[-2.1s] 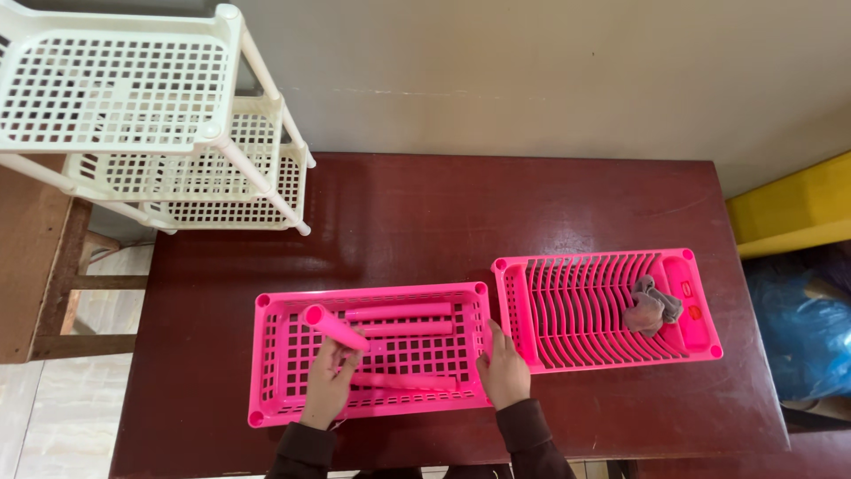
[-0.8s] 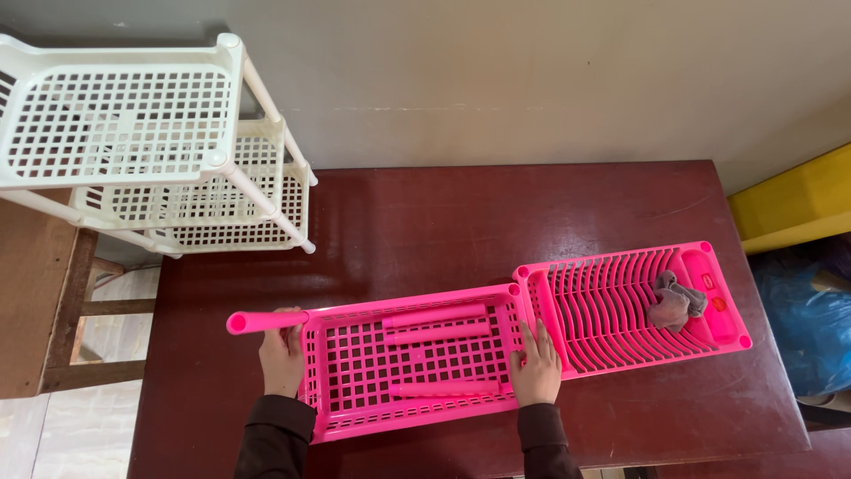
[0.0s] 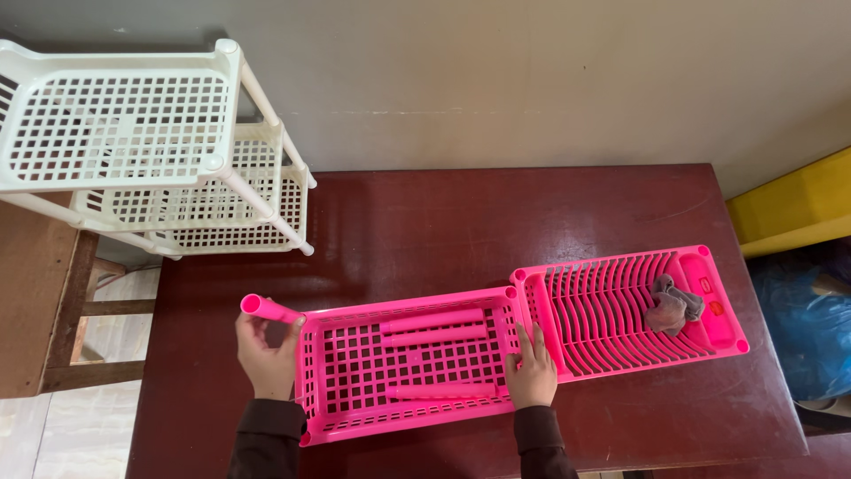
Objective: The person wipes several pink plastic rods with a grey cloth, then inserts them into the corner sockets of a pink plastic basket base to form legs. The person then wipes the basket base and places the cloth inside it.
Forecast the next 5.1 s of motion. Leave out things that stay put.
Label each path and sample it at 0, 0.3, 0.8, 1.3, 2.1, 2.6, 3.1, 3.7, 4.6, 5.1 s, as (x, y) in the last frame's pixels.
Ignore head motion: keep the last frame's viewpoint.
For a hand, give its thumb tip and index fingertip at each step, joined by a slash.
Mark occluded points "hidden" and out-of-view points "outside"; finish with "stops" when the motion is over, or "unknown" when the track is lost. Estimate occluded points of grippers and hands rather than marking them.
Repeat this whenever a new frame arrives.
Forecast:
pink plastic rod: (433, 335) (433, 335) (433, 335) (433, 335) (433, 335) (454, 348) (566, 312) (578, 294) (563, 286) (566, 288)
left hand: (299, 319)/(268, 301) (285, 310)/(271, 300) (282, 314)/(283, 301) (291, 310)/(276, 309) (356, 347)/(303, 323) (412, 368)/(409, 332) (493, 417)/(481, 362) (499, 422)/(482, 385) stops
right hand: (517, 355)/(521, 325) (517, 356)/(522, 326) (517, 355)/(521, 326) (517, 355)/(520, 326) (486, 358)/(482, 334) (478, 354)/(481, 337) (528, 316)/(530, 299) (532, 301)/(534, 286) (523, 292)/(536, 292) (533, 297)/(529, 273)

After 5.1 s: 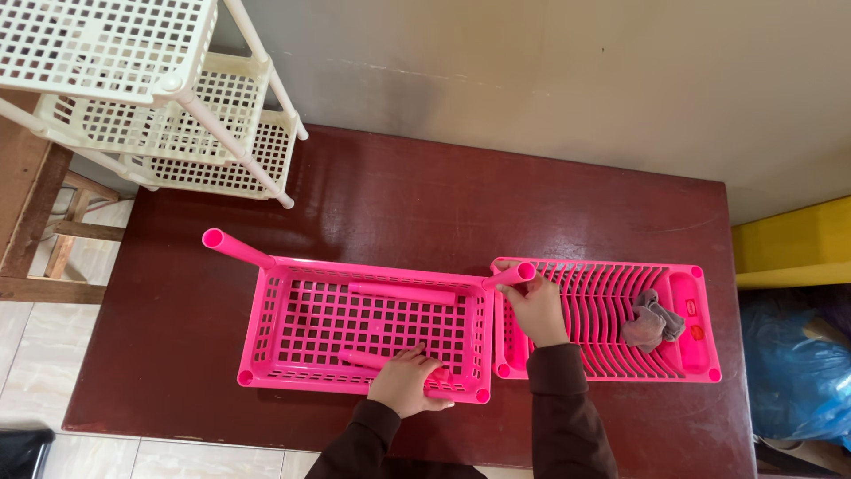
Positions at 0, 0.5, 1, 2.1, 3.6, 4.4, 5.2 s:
pink plastic rod: (509, 275) (509, 278) (509, 278) (510, 276) (385, 270) stops
pink plastic rod: (402, 293) (402, 293) (402, 293) (402, 293) (256, 346) (211, 398) (205, 395)
left hand: (449, 407)/(437, 366) (448, 407)/(436, 372) (452, 407)/(436, 370) (452, 410)/(440, 364) (261, 350)/(263, 325) (273, 355)/(282, 337) (269, 354)/(279, 344)
right hand: (499, 287)/(500, 262) (495, 284)/(504, 270) (499, 285)/(502, 272) (495, 289)/(525, 268) (268, 358)/(266, 335) (219, 407)/(212, 384) (220, 401)/(204, 381)

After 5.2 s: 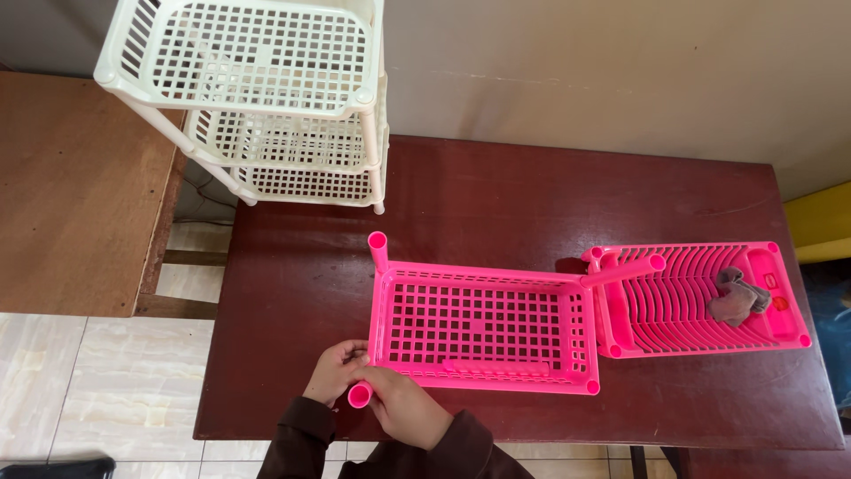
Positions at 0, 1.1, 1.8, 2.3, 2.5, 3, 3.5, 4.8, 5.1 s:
pink plastic rod: (362, 391) (376, 389) (379, 381) (373, 385) (372, 379) stops
pink plastic rod: (497, 367) (497, 367) (497, 367) (497, 367) (497, 367) (505, 348) (514, 350) (693, 352) (719, 357)
pink lattice basket base: (481, 326) (480, 313) (483, 306) (479, 306) (480, 307) (478, 307) (478, 307) (469, 310) (465, 307)
left hand: (367, 356)/(373, 347) (378, 345)/(374, 353) (373, 405)/(382, 357) (400, 371)/(379, 383) (402, 377)/(383, 381) (394, 384)/(364, 344) (451, 389)/(448, 365) (545, 362)/(541, 343) (542, 362)/(534, 351)
right hand: (367, 398)/(353, 379) (380, 395)/(373, 375) (411, 374)/(413, 360) (410, 372)/(408, 361) (409, 371)/(409, 361) (460, 342)/(463, 336) (468, 354)/(478, 339) (630, 357)/(630, 338) (644, 362)/(640, 342)

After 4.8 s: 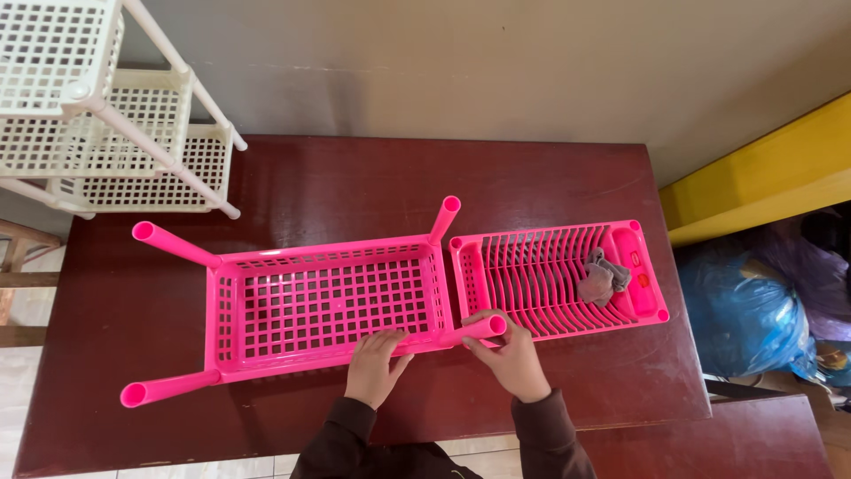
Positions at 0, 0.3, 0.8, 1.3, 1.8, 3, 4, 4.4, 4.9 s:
pink plastic rod: (475, 330) (482, 334) (480, 340) (474, 345) (472, 346) (470, 344) (466, 344) stops
right hand: (468, 341)/(470, 322) (473, 345)/(471, 325) (465, 352)/(465, 333) (450, 351)/(466, 334) (467, 356)/(456, 338) (452, 352)/(456, 342) (449, 351)/(448, 339) (449, 350)/(449, 336) (440, 356)/(445, 339)

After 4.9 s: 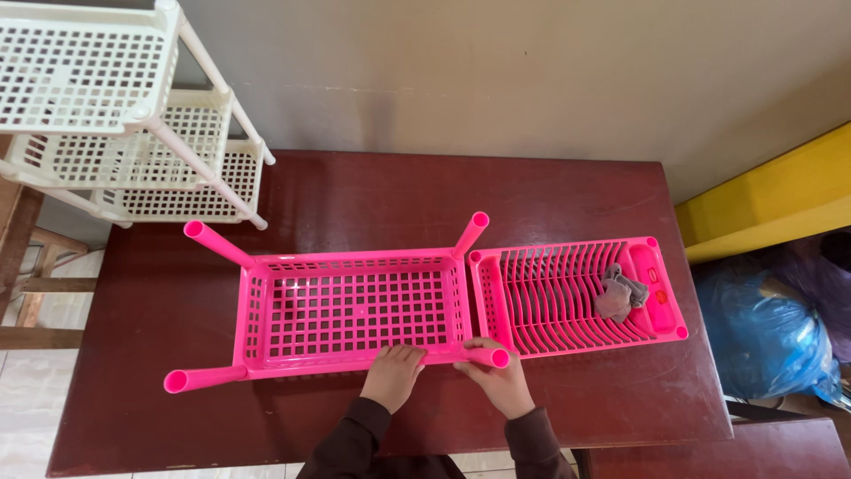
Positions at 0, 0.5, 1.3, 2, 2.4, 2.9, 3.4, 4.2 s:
pink slotted dish rack tray: (577, 298) (577, 298) (577, 298) (574, 309) (562, 310) stops
left hand: (422, 367)/(423, 352) (421, 370)/(425, 356) (468, 402)/(465, 395) (493, 354)/(488, 339) (484, 354)/(484, 346) (481, 353)/(479, 348) (483, 353)/(482, 350) (485, 353)/(490, 350)
right hand: (460, 366)/(465, 349) (466, 364)/(467, 354) (503, 373)/(501, 340) (612, 346)/(613, 340) (612, 331)/(633, 330) (619, 331)/(634, 325) (619, 330)/(633, 327) (615, 329)/(632, 320)

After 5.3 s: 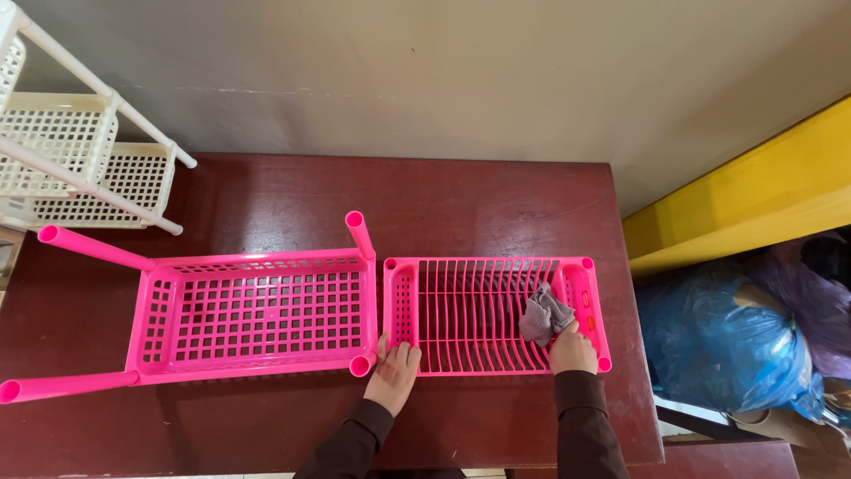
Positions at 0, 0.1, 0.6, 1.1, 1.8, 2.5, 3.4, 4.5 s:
left hand: (406, 364)/(414, 355) (409, 366)/(417, 356) (411, 370)/(420, 361) (422, 361)/(419, 358) (426, 359)/(421, 357) (424, 363)/(423, 361) (422, 354)/(423, 351) (467, 373)/(464, 335)
right hand: (567, 334)/(575, 330) (565, 335)/(575, 329) (561, 336)/(575, 328) (565, 345)/(574, 327) (569, 343)/(577, 322) (561, 342)/(573, 327) (566, 355)/(570, 333) (484, 367)/(484, 354)

